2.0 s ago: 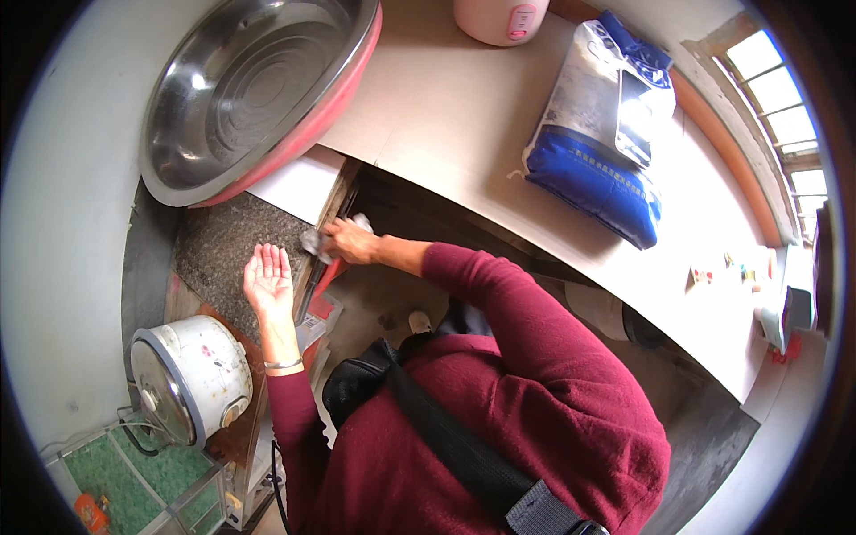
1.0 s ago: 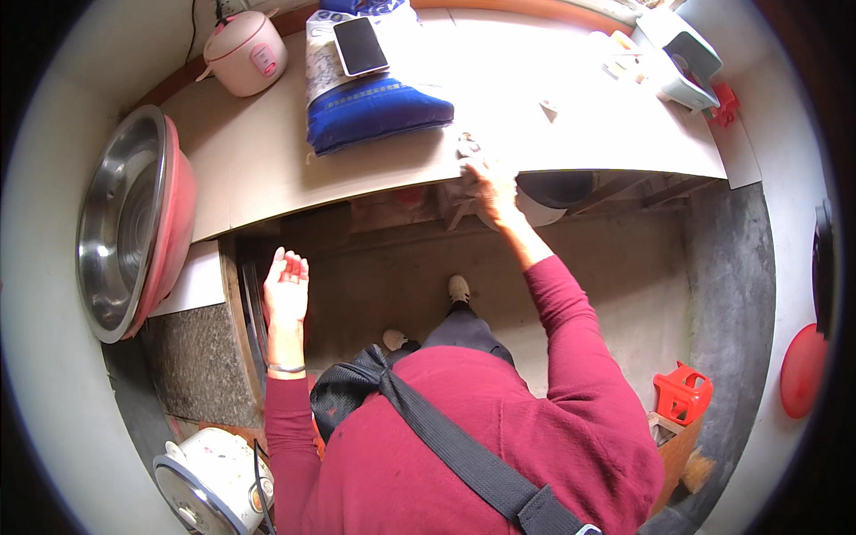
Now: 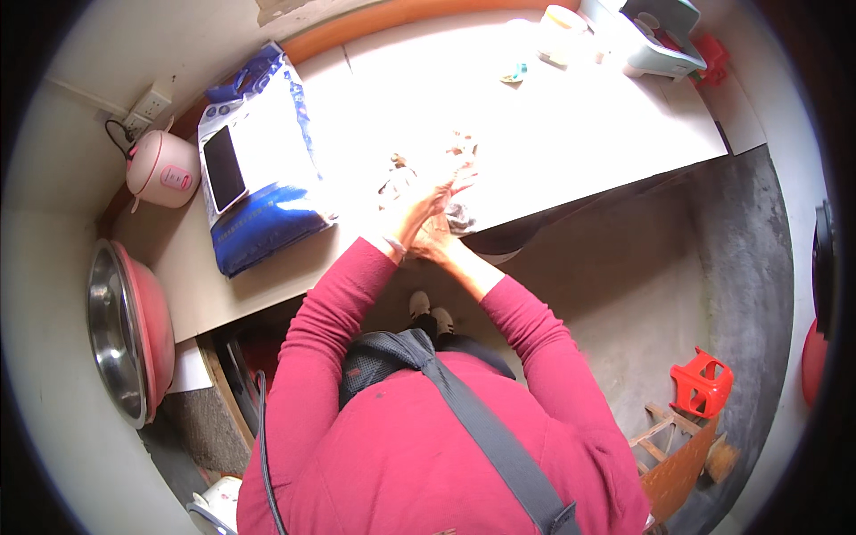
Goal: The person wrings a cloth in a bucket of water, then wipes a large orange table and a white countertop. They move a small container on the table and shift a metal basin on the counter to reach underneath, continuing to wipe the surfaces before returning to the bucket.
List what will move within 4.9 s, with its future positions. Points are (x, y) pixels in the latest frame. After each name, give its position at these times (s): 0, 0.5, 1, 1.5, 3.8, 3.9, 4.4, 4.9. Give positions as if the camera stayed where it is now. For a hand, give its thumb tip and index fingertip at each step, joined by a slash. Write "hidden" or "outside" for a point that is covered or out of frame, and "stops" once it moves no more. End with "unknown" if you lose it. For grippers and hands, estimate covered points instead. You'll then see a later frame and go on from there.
grey cloth: (425, 201) (479, 216) (389, 136) (565, 185) (667, 140) (667, 129) (710, 156) (708, 140)
white mug with red pattern: (461, 143) (457, 125) (339, 75) (406, 122) (448, 105) stops
left hand: (459, 175)/(461, 163) (459, 138)/(467, 137) (340, 105)/(351, 115) (400, 132)/(409, 147) (548, 73)/(544, 71) (608, 101)/(605, 99) (667, 142)/(665, 139) (683, 159)/(682, 154)
right hand: (392, 234)/(394, 199) (433, 201)/(439, 181) (348, 147)/(349, 138) (561, 182)/(572, 173) (644, 123)/(644, 113) (652, 126)/(651, 118) (696, 142)/(697, 137) (695, 130)/(694, 124)

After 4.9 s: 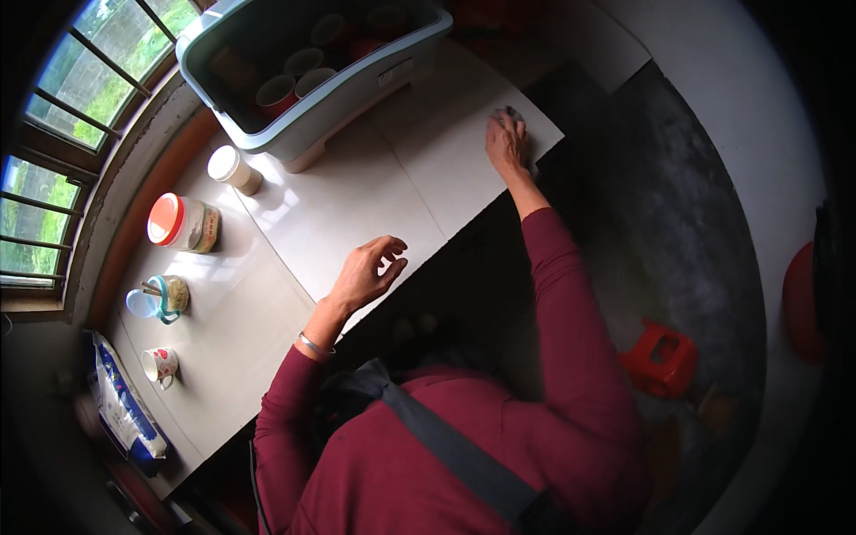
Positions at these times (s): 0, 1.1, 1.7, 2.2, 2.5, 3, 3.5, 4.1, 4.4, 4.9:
grey cloth: (515, 131) (554, 132) (521, 184) (406, 233) (339, 380) (338, 513) outside outside outside outside
left hand: (405, 261)/(405, 249) (445, 235)/(443, 217) (402, 331)/(393, 327) (398, 472)/(389, 475) (412, 527)/(406, 530) outside outside outside outside outside
right hand: (484, 130)/(482, 120) (543, 125)/(544, 113) (522, 161)/(536, 142) (380, 257)/(374, 239) (319, 377)/(304, 369) (316, 517)/(318, 521) outside outside outside outside

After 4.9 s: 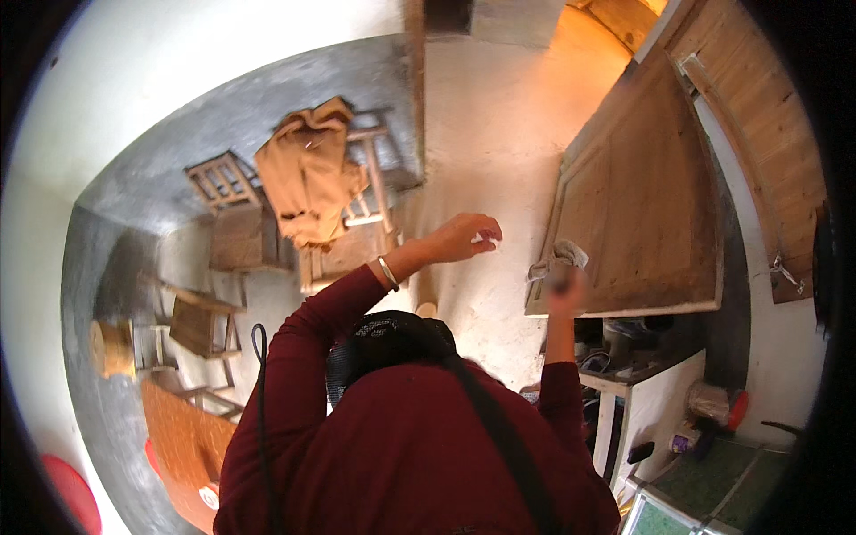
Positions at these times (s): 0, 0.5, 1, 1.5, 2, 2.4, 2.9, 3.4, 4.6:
grey cloth: (560, 262) (582, 147) (575, 46) (605, 68) (624, 54) (658, 94) (654, 112) (699, 110) (744, 143)
left hand: (490, 248)/(495, 239) (549, 101)/(557, 92) (555, 22)/(556, 21) (573, 7)/(576, 4) (621, 10)/(622, 11) (648, 20)/(650, 20) (680, 40)/(680, 42) unknown
right hand: (573, 265)/(566, 258) (594, 148)/(587, 145) (585, 46)/(583, 46) (611, 65)/(610, 72) (633, 57)/(630, 59) (665, 95)/(659, 98) (662, 114)/(654, 115) (707, 112)/(701, 114) (749, 145)/(745, 147)

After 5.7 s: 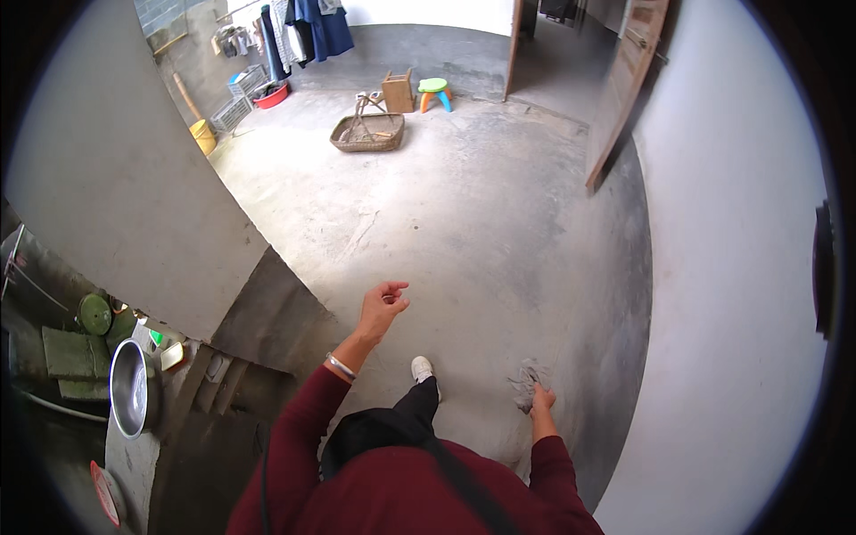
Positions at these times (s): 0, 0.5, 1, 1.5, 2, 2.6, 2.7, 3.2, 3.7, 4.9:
grey cloth: (528, 385) (514, 325) (441, 185) (367, 154) (306, 144) (201, 152) (190, 158) (161, 187) (162, 212) (171, 218)
left hand: (408, 305)/(407, 290) (372, 155)/(368, 152) (293, 115)/(294, 117) (230, 117)/(228, 119) (185, 139)/(185, 141) (150, 166)/(149, 168) (145, 169)/(145, 172) (131, 190)/(133, 192) (136, 203)/(137, 206) (155, 211)/(158, 213)
right hand: (535, 388)/(542, 386) (515, 313)/(518, 316) (435, 181)/(444, 182) (367, 145)/(378, 149) (305, 140)/(313, 140) (200, 147)/(204, 151) (189, 153)/(192, 157) (156, 182)/(161, 184) (168, 201)/(171, 201) (173, 218)/(171, 218)

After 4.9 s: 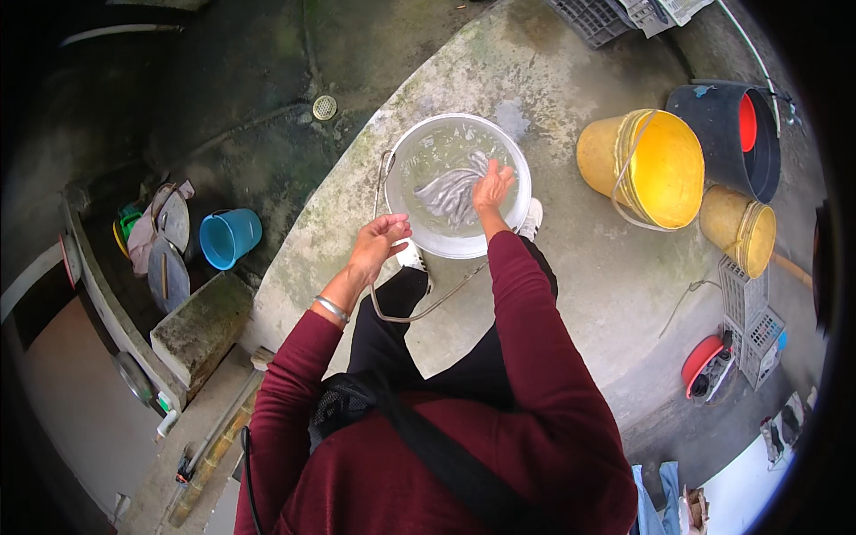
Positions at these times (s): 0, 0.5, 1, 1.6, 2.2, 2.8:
grey cloth: (455, 191) (446, 203) (423, 213) (444, 187) (421, 221) (437, 197)
left hand: (401, 222)/(406, 218) (396, 207)/(402, 204) (394, 194)/(422, 186) (411, 198)/(424, 197) (412, 201)/(426, 196) (412, 188)/(433, 183)
right hand: (470, 181)/(477, 167) (444, 188)/(453, 177) (411, 219)/(421, 224) (456, 169)/(458, 140) (413, 227)/(422, 225) (439, 195)/(437, 181)

